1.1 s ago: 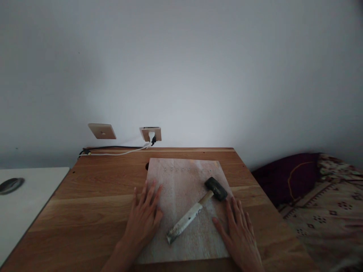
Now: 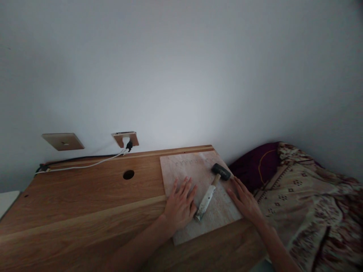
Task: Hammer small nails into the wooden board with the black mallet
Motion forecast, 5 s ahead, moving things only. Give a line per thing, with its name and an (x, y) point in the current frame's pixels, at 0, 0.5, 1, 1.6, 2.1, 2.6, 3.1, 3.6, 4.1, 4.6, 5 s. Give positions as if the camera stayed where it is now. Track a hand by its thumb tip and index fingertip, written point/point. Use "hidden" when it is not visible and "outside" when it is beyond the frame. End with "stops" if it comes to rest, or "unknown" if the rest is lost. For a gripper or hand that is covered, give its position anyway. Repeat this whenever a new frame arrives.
pale wooden board: (196, 190) (196, 191) (195, 191) (199, 190) (201, 189) (201, 189) (175, 194) (148, 202) (145, 205) stops
black mallet with white handle: (212, 188) (212, 188) (212, 187) (213, 186) (213, 186) (212, 186) (187, 191) (160, 199) (157, 204) stops
left hand: (196, 203)/(198, 187) (197, 203)/(197, 188) (194, 202)/(197, 187) (196, 201)/(199, 186) (197, 202)/(199, 187) (199, 202)/(197, 187) (166, 202)/(168, 188) (134, 208)/(139, 193) (128, 188)/(133, 179) (122, 170)/(126, 169) (119, 175)/(127, 173)
right hand: (229, 190)/(231, 178) (229, 189)/(230, 178) (229, 188)/(229, 178) (231, 188)/(231, 178) (231, 190)/(231, 178) (230, 191)/(228, 180) (205, 195)/(210, 182) (181, 204)/(187, 188) (181, 183)/(185, 170) (164, 157)/(167, 147) (167, 159)/(167, 153)

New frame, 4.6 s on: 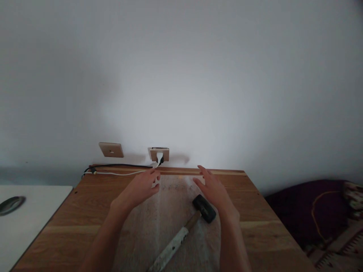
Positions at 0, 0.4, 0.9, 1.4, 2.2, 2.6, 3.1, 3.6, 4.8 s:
left hand: (154, 183)/(158, 182) (149, 187)/(157, 186) (150, 185)/(155, 188) (155, 185)/(157, 189) (160, 186)/(161, 190) (162, 174)/(162, 175) (165, 172)/(162, 180) (161, 188)/(164, 188) (168, 189)/(171, 189)
right hand: (196, 176)/(197, 166) (196, 179)/(196, 172) (192, 179)/(193, 173) (189, 184)/(189, 178) (185, 185)/(182, 186) (185, 185)/(183, 186) (186, 185)/(182, 187) (179, 186)/(177, 187) (182, 181)/(177, 180)

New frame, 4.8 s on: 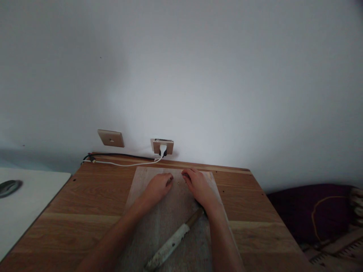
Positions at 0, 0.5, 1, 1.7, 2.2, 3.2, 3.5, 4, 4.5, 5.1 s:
bunch of small nails: hidden (168, 178) (169, 181) (168, 183) (168, 182) (157, 174) (158, 176) (161, 177) stops
left hand: (170, 184)/(173, 184) (170, 171)/(172, 175) (168, 169)/(171, 169) (170, 172)/(173, 170) (168, 172)/(169, 172) (159, 164)/(159, 162) (159, 165)/(161, 164) (160, 163)/(163, 160) (160, 163)/(164, 161) (162, 165)/(163, 164)
right hand: (185, 176)/(180, 175) (183, 176)/(178, 173) (178, 178)/(171, 174) (190, 171)/(185, 168) (190, 171)/(184, 168) (177, 182)/(173, 184) (170, 186)/(166, 192) (175, 183)/(172, 181) (175, 179)/(181, 158) (194, 172)/(198, 151)

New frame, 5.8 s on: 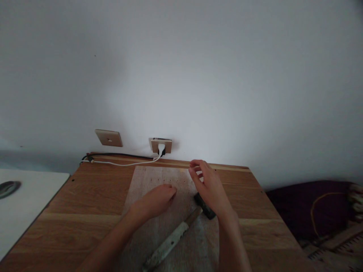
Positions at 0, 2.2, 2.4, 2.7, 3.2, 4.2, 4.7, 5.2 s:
pale wooden board: (171, 221) (118, 246) (111, 229) (96, 229) (123, 235) (165, 255) stops
black mallet with white handle: (184, 225) (139, 233) (129, 222) (116, 222) (143, 227) (176, 245) (199, 250) (226, 255)
bunch of small nails: hidden (127, 207) (117, 199) (101, 198) (125, 199) (164, 209) stops
left hand: (169, 198)/(173, 203) outside/(75, 266) outside/(47, 267) outside/(24, 260) outside/(66, 265) (141, 220)/(149, 216) (149, 214)/(153, 213) (152, 218)/(157, 218)

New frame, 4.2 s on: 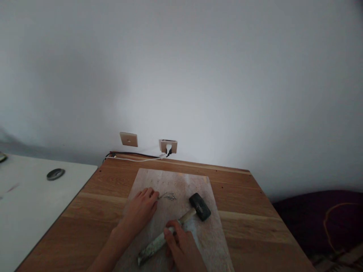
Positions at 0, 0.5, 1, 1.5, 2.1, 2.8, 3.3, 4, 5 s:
black mallet with white handle: (179, 223) (196, 226) (217, 229) (242, 233) (228, 235) (223, 224) (218, 214) (213, 213) (216, 219)
small nail: hidden hidden hidden (184, 187) (196, 184) (197, 186) (196, 182) (196, 182) hidden
left hand: (151, 203)/(157, 201) (157, 199)/(161, 200) (160, 201)/(164, 203) (186, 189)/(189, 189) (194, 186)/(197, 185) (194, 187)/(200, 187) (194, 188)/(199, 181) (193, 189)/(198, 182) (161, 191)/(166, 192)

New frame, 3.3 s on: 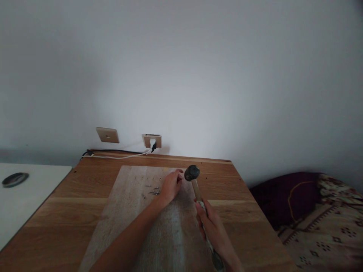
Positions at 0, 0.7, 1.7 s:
left hand: (179, 182)/(184, 174) (178, 182)/(183, 175) (145, 188)/(150, 188)
right hand: (196, 203)/(193, 206) (191, 202)/(188, 206) (196, 210)/(193, 215)

